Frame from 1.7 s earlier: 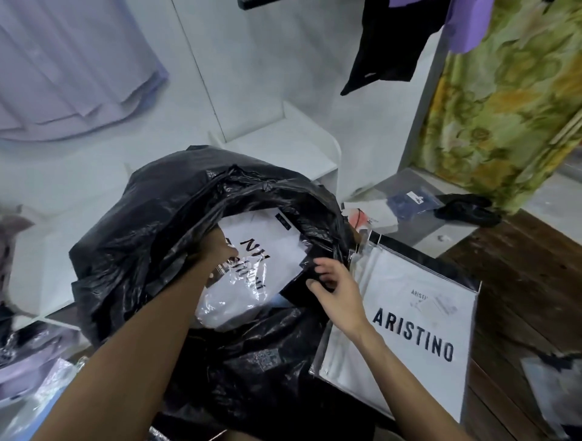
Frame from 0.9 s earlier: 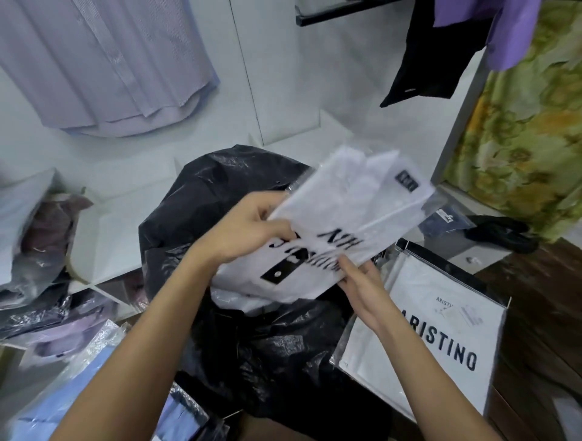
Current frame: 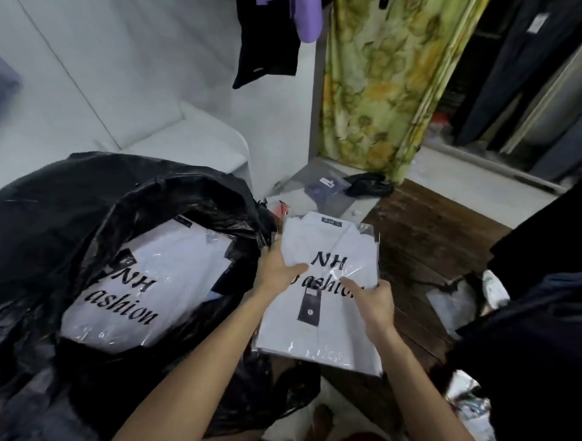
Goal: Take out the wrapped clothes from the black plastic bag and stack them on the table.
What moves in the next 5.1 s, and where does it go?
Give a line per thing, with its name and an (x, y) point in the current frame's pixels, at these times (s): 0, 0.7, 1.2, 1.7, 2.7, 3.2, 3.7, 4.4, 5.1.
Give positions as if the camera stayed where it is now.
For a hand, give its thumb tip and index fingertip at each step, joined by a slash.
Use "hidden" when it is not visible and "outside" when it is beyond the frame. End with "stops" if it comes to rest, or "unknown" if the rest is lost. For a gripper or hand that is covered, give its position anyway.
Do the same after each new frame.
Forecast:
black plastic bag: (136, 282) (109, 270) (119, 263) (115, 292) stops
wrapped white NH Fashion shirt with black tag: (145, 286) (147, 279) (153, 278) (155, 281) (208, 255) (215, 257) (234, 240) (325, 288) (266, 237)
left hand: (310, 267)/(290, 245) (209, 287)/(187, 271) (201, 285)/(196, 281) (173, 288)/(172, 272) (223, 263)/(223, 264) (214, 197)/(209, 189) (225, 209)/(225, 182) (309, 258)/(289, 243) (216, 229)/(181, 194)
right hand: (336, 274)/(357, 280) (235, 264)/(238, 244) (228, 265)/(228, 251) (217, 271)/(219, 259) (225, 237)/(216, 247) (253, 254)/(237, 252) (304, 219)/(296, 217) (343, 269)/(352, 256) (287, 255)/(291, 220)

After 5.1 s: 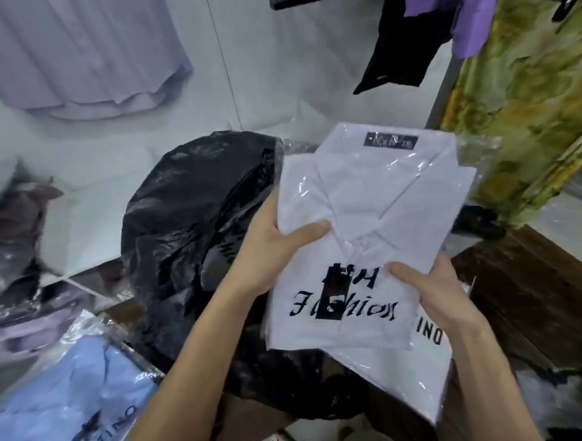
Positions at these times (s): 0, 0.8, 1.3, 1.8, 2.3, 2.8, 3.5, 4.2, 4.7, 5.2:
black plastic bag: (223, 255) (223, 255) (246, 217) (245, 197) (229, 199) (227, 194) (231, 191) (244, 209) stops
wrapped white NH Fashion shirt with black tag: (359, 241) (253, 331) (252, 337) (240, 346) (240, 346) (240, 346) (240, 346) (240, 346) (240, 346) hidden
wrapped white NH Fashion shirt with grey stripes: (253, 217) (253, 217) (253, 217) (253, 217) (253, 217) (253, 217) (253, 222) (164, 118) (228, 336) (231, 335)
left hand: (320, 221)/(299, 183) (261, 283)/(257, 258) (264, 195)/(276, 182) (255, 161)/(245, 155) (217, 223)/(206, 180) (179, 175)/(192, 156) (250, 210)/(235, 192) (113, 134)/(96, 127) (202, 323)/(160, 278) (212, 260)/(209, 239)
right hand: (377, 263)/(385, 232) (265, 310)/(275, 281) (277, 313)/(275, 279) (267, 261)/(267, 238) (254, 211)/(237, 163) (267, 191)/(258, 147) (255, 172)/(258, 148) (230, 156)/(235, 126) (262, 308)/(266, 296) (256, 315)/(259, 270)

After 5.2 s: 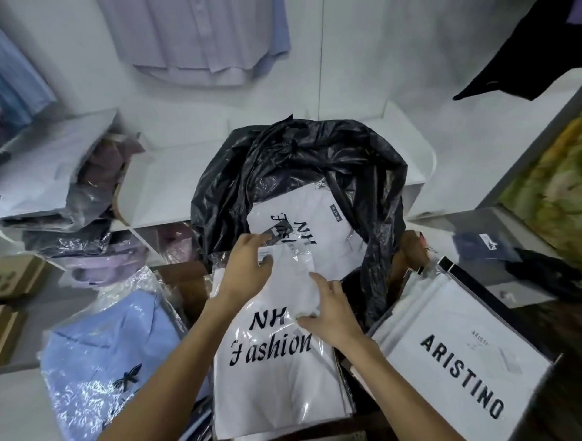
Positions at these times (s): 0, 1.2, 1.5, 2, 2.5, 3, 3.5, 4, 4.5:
black plastic bag: (300, 205) (300, 205) (300, 205) (300, 205) (300, 205) (300, 205) (308, 192) (303, 195) (301, 201)
wrapped white NH Fashion shirt with black tag: (307, 227) (301, 158) (259, 189) (276, 334) (279, 342) stops
wrapped white shirt with yellow label: hidden hidden hidden (323, 240) (323, 240) (329, 241) (320, 225) (364, 236) (330, 221)
left hand: (267, 252)/(269, 229) (250, 163)/(235, 170) (218, 190)/(197, 178) (243, 322)/(207, 273) (309, 254)/(316, 237) (323, 239)/(322, 238) (334, 170)/(339, 173) (338, 164)/(332, 151) (277, 178)/(284, 177)
right hand: (297, 319)/(309, 273) (326, 209)/(336, 193) (311, 208)/(318, 191) (291, 311)/(305, 280) (295, 296)/(313, 266) (333, 244)/(343, 261) (346, 233)/(348, 239) (399, 184)/(398, 166) (403, 128)/(419, 112)

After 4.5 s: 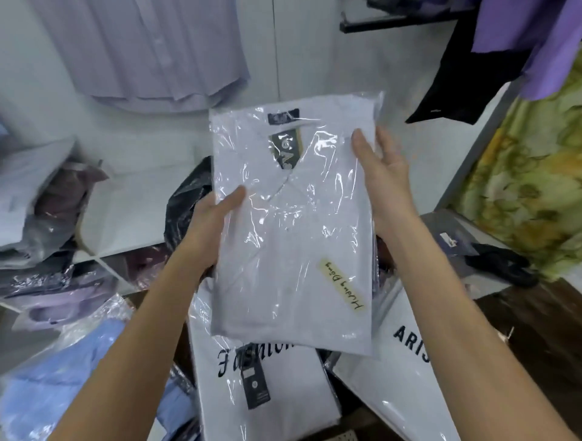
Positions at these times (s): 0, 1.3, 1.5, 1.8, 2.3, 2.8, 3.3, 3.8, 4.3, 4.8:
wrapped white shirt with yellow label: (293, 223) (255, 340) (257, 359) (257, 359) hidden hidden hidden hidden hidden hidden
wrapped white NH Fashion shirt with grey stripes: hidden (328, 236) (346, 239) (336, 259) (256, 357) stops
wrapped light blue Aristino polo: (312, 309) (312, 309) (313, 310) (315, 312) (317, 314) (319, 316) (309, 296) (308, 224) (234, 253) (224, 333)
left hand: (245, 192)/(251, 191) (253, 278)/(258, 259) (270, 259)/(268, 250) (295, 240)/(295, 246) (221, 354)/(179, 321) (275, 347)/(253, 307) (273, 348)/(249, 307) (282, 314)/(252, 283) (228, 265)/(236, 259) (210, 337)/(208, 310)
right hand: (350, 140)/(362, 127) (341, 212)/(342, 211) (357, 198)/(356, 199) (362, 206)/(359, 210) (269, 315)/(281, 292) (299, 290)/(301, 286) (299, 271)/(307, 273) (303, 189)/(318, 186) (260, 247)/(258, 182) (194, 285)/(202, 276)

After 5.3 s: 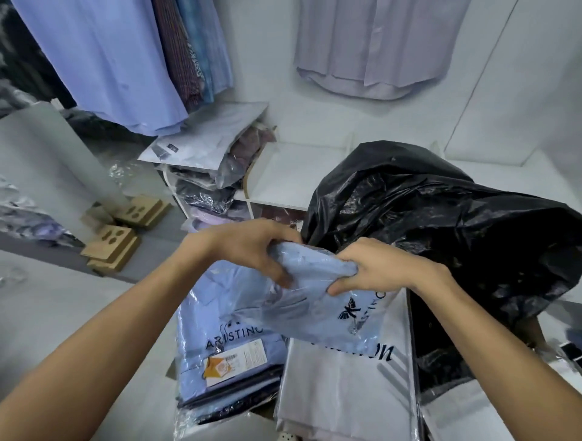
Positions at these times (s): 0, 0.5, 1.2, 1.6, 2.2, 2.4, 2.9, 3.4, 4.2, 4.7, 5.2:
black plastic bag: (436, 236) (436, 236) (436, 236) (436, 236) (436, 236) (436, 236) (436, 236) (436, 236) (415, 216) (420, 223) (420, 223)
wrapped light blue Aristino polo: (305, 300) (250, 269) (226, 318) stops
stack of wrapped white Aristino shirts: (473, 414) (473, 414) (473, 414) (473, 414) outside outside (533, 418) (520, 393) stops
wrapped lavender checked polo with white collar: hidden hidden hidden hidden hidden hidden hidden hidden (392, 223) (463, 197) (397, 181)
left hand: (286, 283)/(289, 262) (207, 196)/(185, 177) (211, 305)/(188, 270) (390, 325)/(399, 305) (565, 417)/(513, 369) (573, 405)/(501, 363) (549, 363)/(499, 349) (423, 227)/(426, 213) (385, 178)/(386, 163) (424, 170)/(410, 170) (364, 137)/(367, 138)
right hand: (326, 292)/(353, 276) (271, 263)/(268, 246) (251, 292)/(268, 261) (410, 304)/(420, 292) outside outside (561, 388)/(578, 403) (485, 287)/(505, 276) (404, 216)/(407, 218) (504, 143)/(498, 161) (429, 225)/(427, 206)

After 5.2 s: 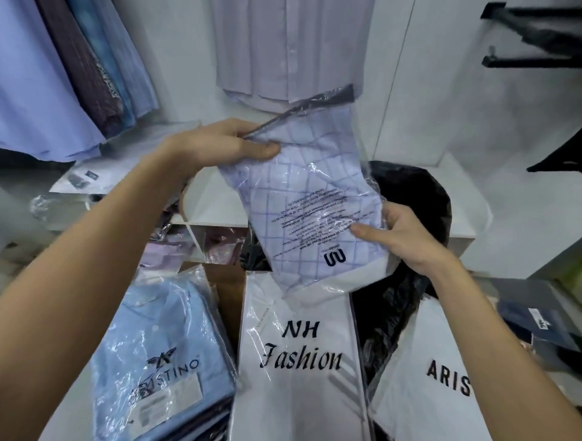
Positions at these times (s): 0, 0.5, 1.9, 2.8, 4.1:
wrapped lavender checked polo with white collar: (309, 195) (300, 339) (144, 359) (150, 340) (150, 340)
wrapped grey Aristino polo: hidden (318, 252) (318, 252) (325, 254) (346, 255)
left hand: (275, 155)/(278, 156) (264, 394)/(273, 383) (111, 362)/(99, 363) (321, 263)/(325, 247) (329, 247)/(324, 225)
right hand: (348, 233)/(346, 214) (336, 289)/(323, 266) (176, 321)/(192, 292) (322, 257)/(314, 238) (384, 223)/(381, 220)

